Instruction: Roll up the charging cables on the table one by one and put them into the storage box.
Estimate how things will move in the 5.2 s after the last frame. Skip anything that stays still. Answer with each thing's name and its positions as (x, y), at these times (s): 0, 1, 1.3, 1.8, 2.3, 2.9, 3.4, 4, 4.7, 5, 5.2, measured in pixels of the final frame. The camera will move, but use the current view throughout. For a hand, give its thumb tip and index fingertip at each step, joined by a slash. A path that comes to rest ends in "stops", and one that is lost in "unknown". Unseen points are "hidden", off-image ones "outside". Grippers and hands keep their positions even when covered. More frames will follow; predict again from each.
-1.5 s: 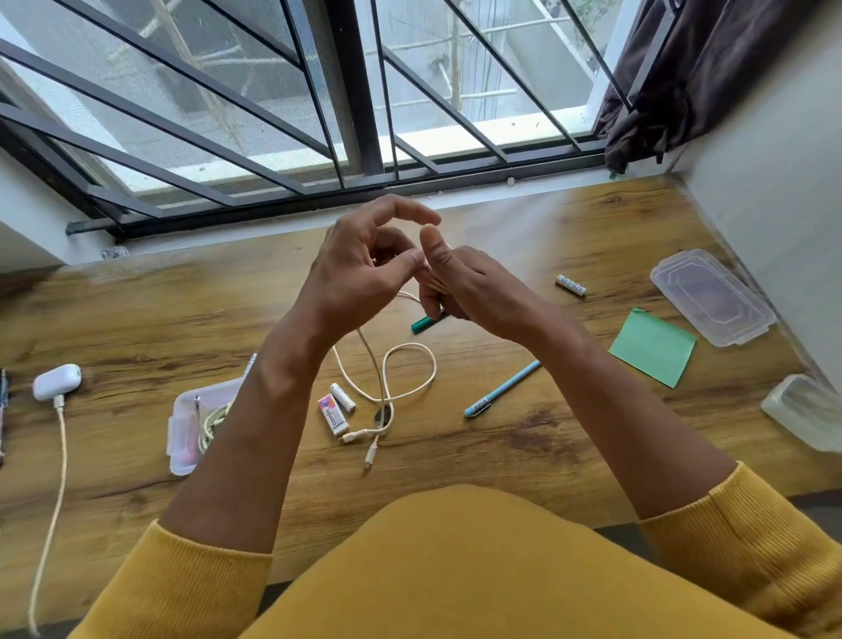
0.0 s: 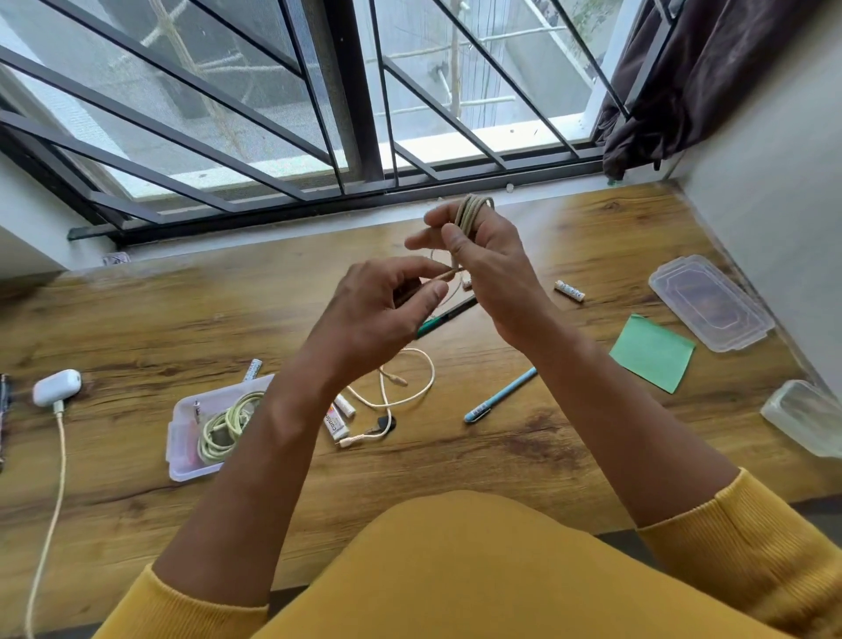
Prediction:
cream charging cable: (466, 231) (425, 249) (442, 268) (444, 269) (447, 274) (446, 272) (436, 269) (425, 273) (425, 281) stops
left hand: (440, 286)/(450, 271) (381, 270)/(388, 271) (435, 300)/(420, 293) (442, 295)/(444, 281) (443, 305)/(442, 293) (440, 283)/(441, 267) (434, 276)/(431, 263) (413, 278)/(408, 287) (421, 283)/(422, 279) (425, 288)/(424, 285) (424, 289)/(424, 293)
right hand: (452, 230)/(435, 227) (439, 236)/(425, 258) (445, 233)/(423, 236) (451, 234)/(422, 227) (453, 236)/(426, 226) (442, 253)/(409, 245) (474, 234)/(411, 258) (435, 245)/(377, 278) (426, 283)/(398, 276) (425, 289)/(399, 283) (425, 292)/(403, 294)

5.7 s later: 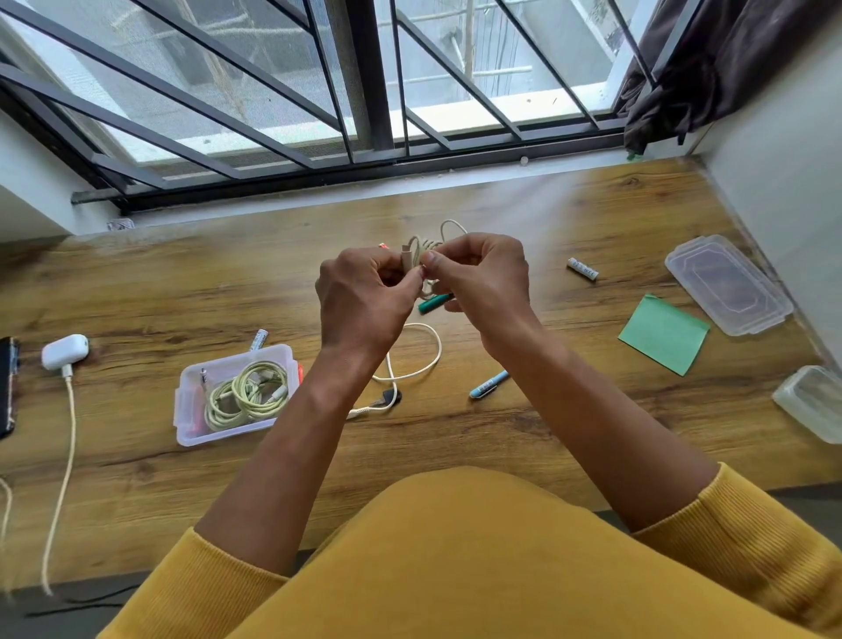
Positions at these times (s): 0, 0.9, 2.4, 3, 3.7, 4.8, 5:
cream charging cable: (420, 260) (414, 301) (411, 290) (403, 287) (403, 283) (417, 292) (418, 296)
left hand: (425, 259)/(418, 264) (395, 298)/(403, 292) (397, 269)/(400, 242) (357, 241)/(388, 291) (354, 229)/(393, 272) (376, 227)/(394, 281) (380, 232)/(399, 285)
right hand: (431, 256)/(435, 260) (432, 295)/(413, 276) (420, 267)/(424, 257) (412, 274)/(419, 259) (417, 265)/(385, 270) (422, 277)/(401, 267) (427, 283)/(410, 274)

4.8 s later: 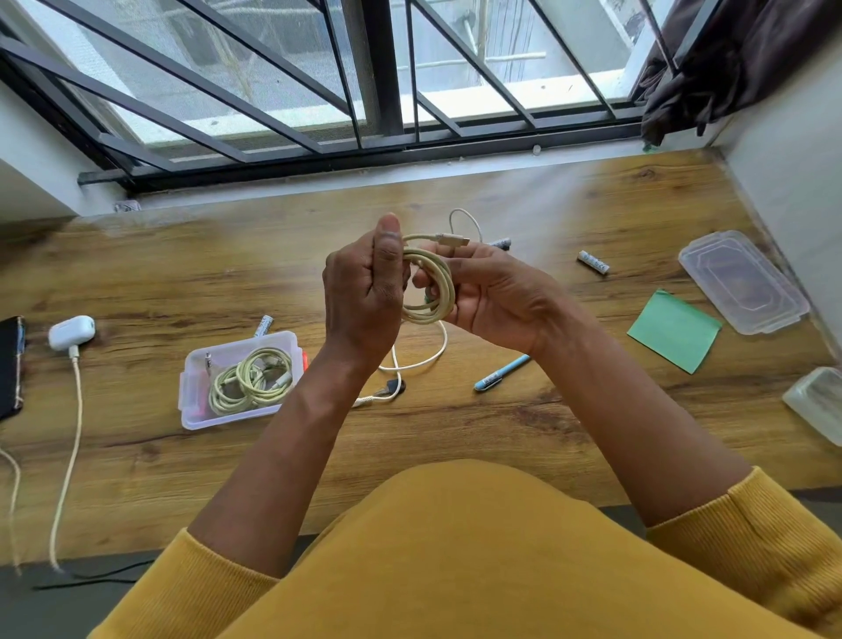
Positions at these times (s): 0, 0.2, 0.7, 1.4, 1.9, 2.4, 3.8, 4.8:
cream charging cable: (425, 282) (426, 286) (426, 291) (410, 282) (411, 279) (385, 263) (399, 274) (401, 276)
left hand: (385, 214)/(402, 270) (389, 219)/(407, 274) (393, 222)/(397, 283) (367, 220)/(383, 278) (362, 227)/(376, 283) (323, 218)/(353, 276) (349, 230)/(358, 285) (362, 217)/(374, 267)
right hand: (430, 267)/(409, 256) (436, 273)/(418, 263) (440, 287)/(416, 278) (422, 283)/(419, 245) (405, 274)/(414, 253) (441, 245)/(450, 239) (416, 258)/(420, 234) (410, 276)/(415, 243)

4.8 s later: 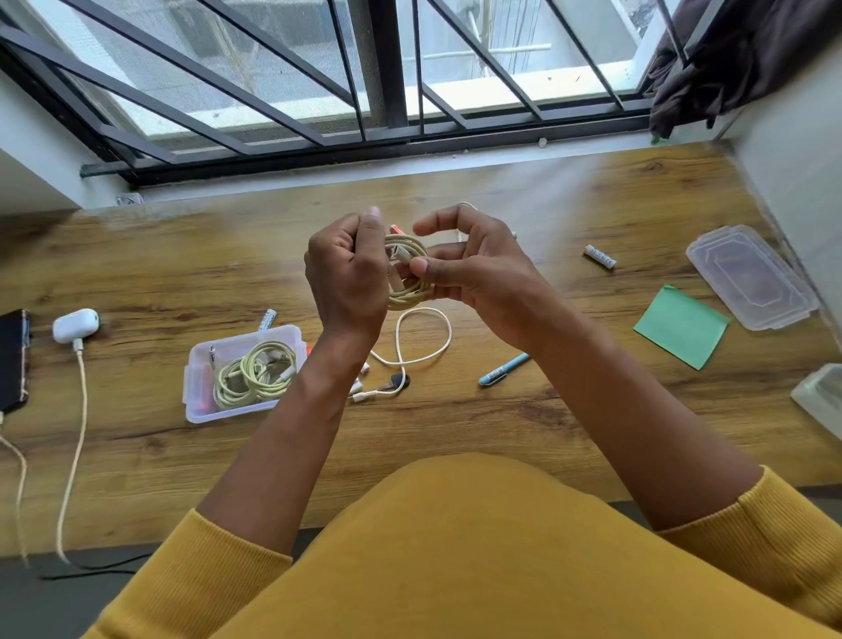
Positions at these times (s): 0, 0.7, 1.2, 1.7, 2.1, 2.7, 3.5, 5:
cream charging cable: (407, 270) (404, 274) (419, 272) (387, 289) (353, 294) (273, 322) (180, 365) (200, 387)
left hand: (368, 210)/(380, 260) (364, 215)/(425, 262) (399, 264)/(407, 261) (378, 286)/(387, 275) (351, 288)/(343, 249) (292, 277)/(294, 281) (214, 344)/(217, 334) (231, 387)/(222, 359)
right hand: (416, 270)/(421, 236) (424, 270)/(422, 255) (434, 264)/(434, 255) (409, 274)/(415, 262) (377, 278)/(386, 270) (317, 304)/(327, 286) (251, 332)/(258, 325) (228, 380)/(234, 350)

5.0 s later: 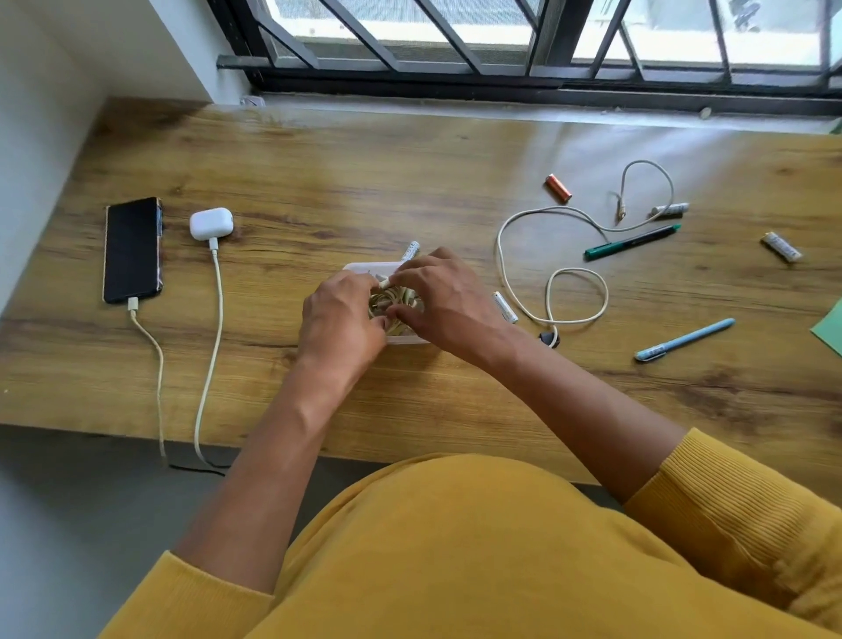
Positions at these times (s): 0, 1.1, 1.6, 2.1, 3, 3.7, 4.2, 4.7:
cream charging cable: (393, 304) (517, 298) stops
white charging cable: (546, 250) (546, 250) (546, 250) (562, 228) (632, 220) (616, 244) (666, 216) (671, 222)
left hand: (385, 314)/(377, 284) (471, 242)/(465, 231) (569, 289)/(560, 265) (570, 278)/(566, 276) (641, 165)/(637, 206) (600, 228)/(609, 220) (649, 192)/(660, 222) (683, 235)/(696, 240)
right hand: (388, 305)/(390, 277) (486, 245)/(483, 235) (650, 264)/(637, 252) (661, 279)/(648, 262) (666, 231)/(642, 257) (661, 292)/(657, 314) (759, 147)/(689, 153) (726, 125)/(707, 93)

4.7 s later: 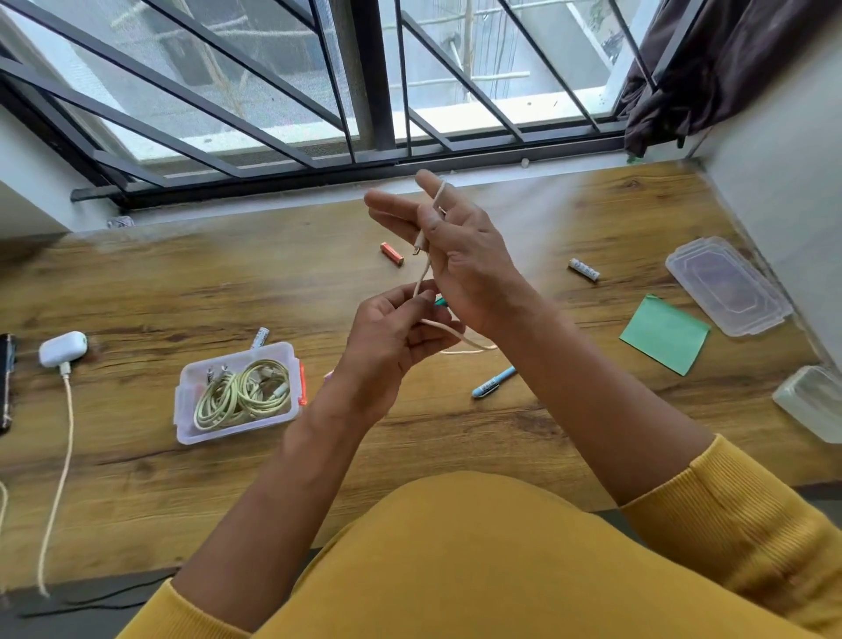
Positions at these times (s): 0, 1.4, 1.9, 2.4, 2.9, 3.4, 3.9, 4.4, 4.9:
white charging cable: (424, 283) (398, 246) (374, 217) (404, 158) (435, 163) (453, 175) (434, 203) (434, 184) (443, 192)
left hand: (430, 294)/(447, 295) (385, 218)/(383, 208) (328, 152)/(351, 167) (384, 198)/(389, 213) (436, 220)/(453, 234) (435, 221)/(440, 223) (432, 200)/(424, 183) (397, 141)/(408, 157) (403, 141)/(420, 171)
right hand: (423, 206)/(419, 179) (401, 238)/(418, 288) (394, 190)/(392, 213) (417, 121)/(372, 93) (430, 120)/(409, 89) (444, 161)/(413, 160) (440, 182)/(415, 250) (438, 170)/(452, 210) (445, 176)/(443, 210)

